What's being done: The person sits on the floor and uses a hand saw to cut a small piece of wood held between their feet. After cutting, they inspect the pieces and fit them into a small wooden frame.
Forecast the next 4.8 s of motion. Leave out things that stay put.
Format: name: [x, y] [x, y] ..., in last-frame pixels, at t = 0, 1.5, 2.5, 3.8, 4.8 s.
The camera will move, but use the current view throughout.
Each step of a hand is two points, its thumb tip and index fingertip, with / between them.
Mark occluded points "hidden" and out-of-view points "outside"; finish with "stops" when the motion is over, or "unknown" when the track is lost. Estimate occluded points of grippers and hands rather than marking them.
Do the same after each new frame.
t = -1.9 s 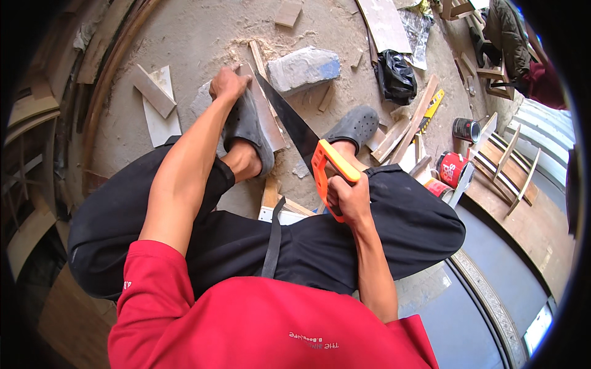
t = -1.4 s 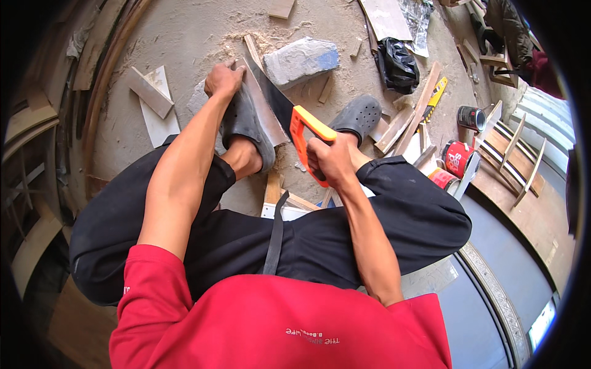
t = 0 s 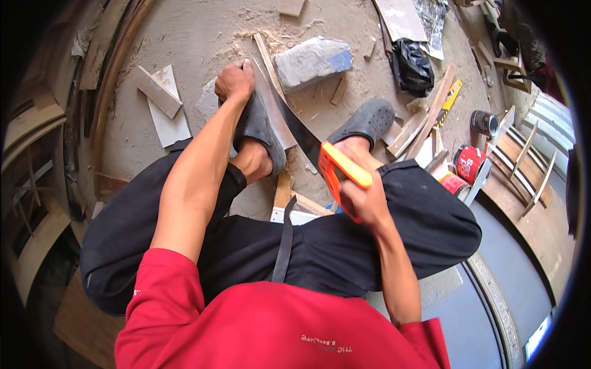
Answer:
hand saw with orange handle: [312, 148] [314, 149] [345, 131] [292, 110] [289, 109]
left hand: [247, 61]/[241, 60] [245, 61]/[239, 61] [250, 63]/[245, 53] [253, 77]/[245, 68] [256, 76]/[250, 72]
right hand: [340, 167]/[340, 174] [339, 175]/[335, 168] [364, 178]/[364, 148] [309, 136]/[310, 124] [309, 143]/[310, 125]

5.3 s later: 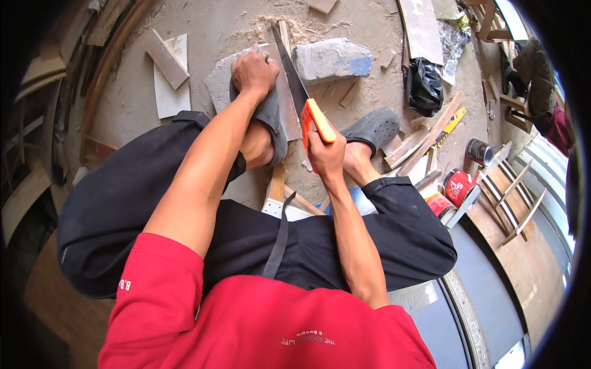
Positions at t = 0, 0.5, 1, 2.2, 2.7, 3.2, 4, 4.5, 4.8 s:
hand saw with orange handle: [299, 94] [310, 127] [305, 114] [308, 123] [311, 138] [307, 113] [318, 146] [308, 118] [309, 119]
right hand: [314, 137]/[317, 121] [325, 166]/[330, 145] [326, 164]/[327, 144] [328, 170]/[328, 149] [329, 179]/[330, 156] [329, 164]/[330, 143] [336, 183]/[336, 161] [332, 172]/[329, 154] [333, 170]/[332, 154]

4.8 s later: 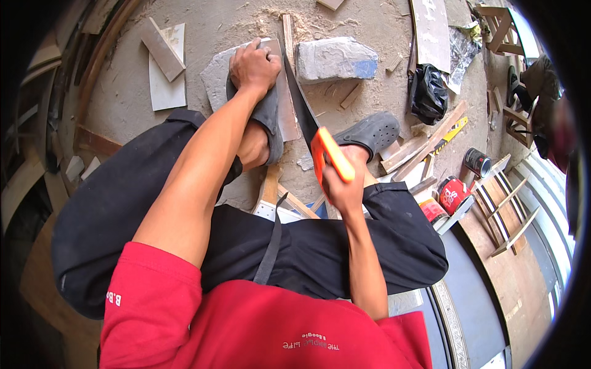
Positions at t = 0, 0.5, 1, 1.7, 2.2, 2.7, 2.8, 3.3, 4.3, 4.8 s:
hand saw with orange handle: [308, 122] [316, 152] [308, 118] [310, 136] [306, 133] [314, 152] [301, 128] [310, 150] [308, 150] [312, 130]
brown wooden board: [284, 92] [283, 92] [284, 91] [281, 94] [277, 94] [277, 93] [276, 93] [278, 92] [274, 93] [269, 89]
left hand: [271, 57]/[267, 50] [269, 58]/[265, 50] [270, 56]/[266, 48] [268, 57]/[265, 49] [265, 56]/[261, 49] [264, 56]/[260, 49] [264, 56]/[260, 49] [265, 57]/[262, 50] [263, 54]/[257, 48] [259, 54]/[255, 47]
right hand: [330, 177]/[329, 159] [331, 192]/[332, 170] [328, 168]/[328, 146] [325, 186]/[327, 161] [318, 180]/[324, 150] [326, 189]/[327, 163] [317, 176]/[318, 151] [321, 190]/[326, 163] [320, 187]/[323, 160] [321, 182]/[325, 151]

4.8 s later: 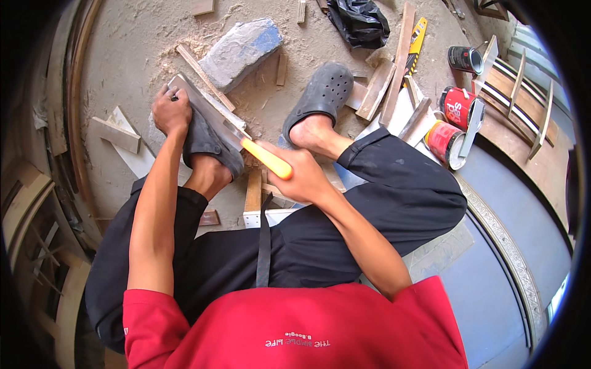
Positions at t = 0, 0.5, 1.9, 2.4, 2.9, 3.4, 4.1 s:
hand saw with orange handle: [236, 135] [214, 130] [320, 179] [315, 178] [284, 175] [284, 171] [230, 172]
brown wooden board: [209, 113] [213, 112] [220, 116] [219, 111] [216, 110] [196, 109] [155, 115]
left hand: [179, 92]/[175, 88] [180, 91]/[175, 87] [198, 86]/[199, 85] [198, 86]/[200, 81] [194, 89]/[182, 69] [168, 93]/[159, 77] [141, 123]/[127, 104]
right hand: [274, 175]/[261, 146] [246, 181]/[237, 145] [337, 228]/[345, 199] [331, 226]/[338, 195] [310, 221]/[309, 191] [310, 217]/[309, 186] [268, 218]/[266, 186]

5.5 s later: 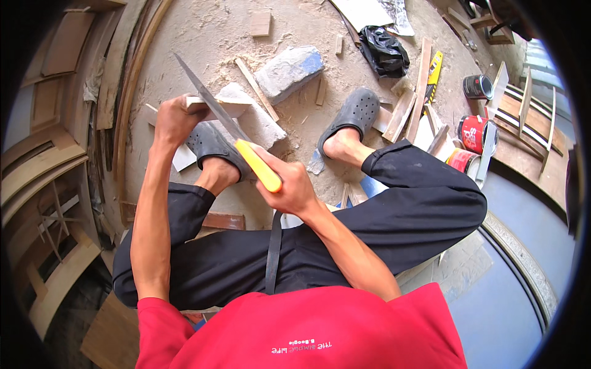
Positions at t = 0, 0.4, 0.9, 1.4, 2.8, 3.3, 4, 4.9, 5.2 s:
hand saw with orange handle: [233, 129] [213, 121] [206, 113] [216, 116] [216, 137] [217, 134] [214, 142] [214, 118] [207, 130]
brown wooden board: [220, 106] [218, 107] [220, 108] [218, 107] [210, 109] [203, 110] [207, 108] [213, 109] [215, 110]
left hand: [205, 110]/[201, 104] [200, 113]/[196, 108] [202, 114]/[199, 106] [202, 112]/[199, 105] [194, 113]/[189, 108] [185, 113]/[181, 111] [186, 111]/[182, 109] [201, 113]/[196, 106] [196, 116]/[192, 111]
right hand: [258, 175]/[251, 139] [235, 170]/[230, 135] [238, 168]/[231, 133] [245, 166]/[239, 129] [248, 185]/[238, 149] [252, 182]/[243, 149] [241, 183]/[235, 151] [235, 162]/[230, 130] [229, 180]/[224, 142]

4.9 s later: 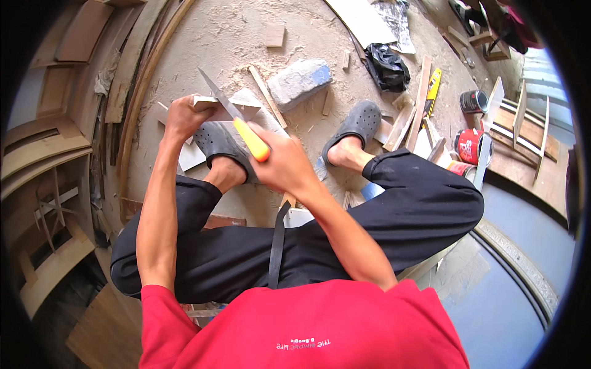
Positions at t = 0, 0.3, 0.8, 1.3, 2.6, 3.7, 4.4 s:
hand saw with orange handle: [234, 113] [225, 123] [256, 108] [335, 89] [287, 108] [249, 121] [237, 124]
brown wooden board: [227, 109] [229, 111] [232, 113] [245, 136] [220, 122] [173, 163] [176, 143]
left hand: [216, 111]/[211, 105] [211, 115]/[207, 110] [212, 118]/[206, 113] [192, 126]/[187, 113] [170, 84]/[138, 83] [172, 162]/[162, 157] [177, 144]/[166, 139]
right hand: [249, 155]/[247, 125] [242, 172]/[240, 136] [275, 136]/[273, 110] [341, 147]/[361, 110] [303, 148]/[316, 116] [258, 157]/[268, 130] [250, 160]/[255, 132]

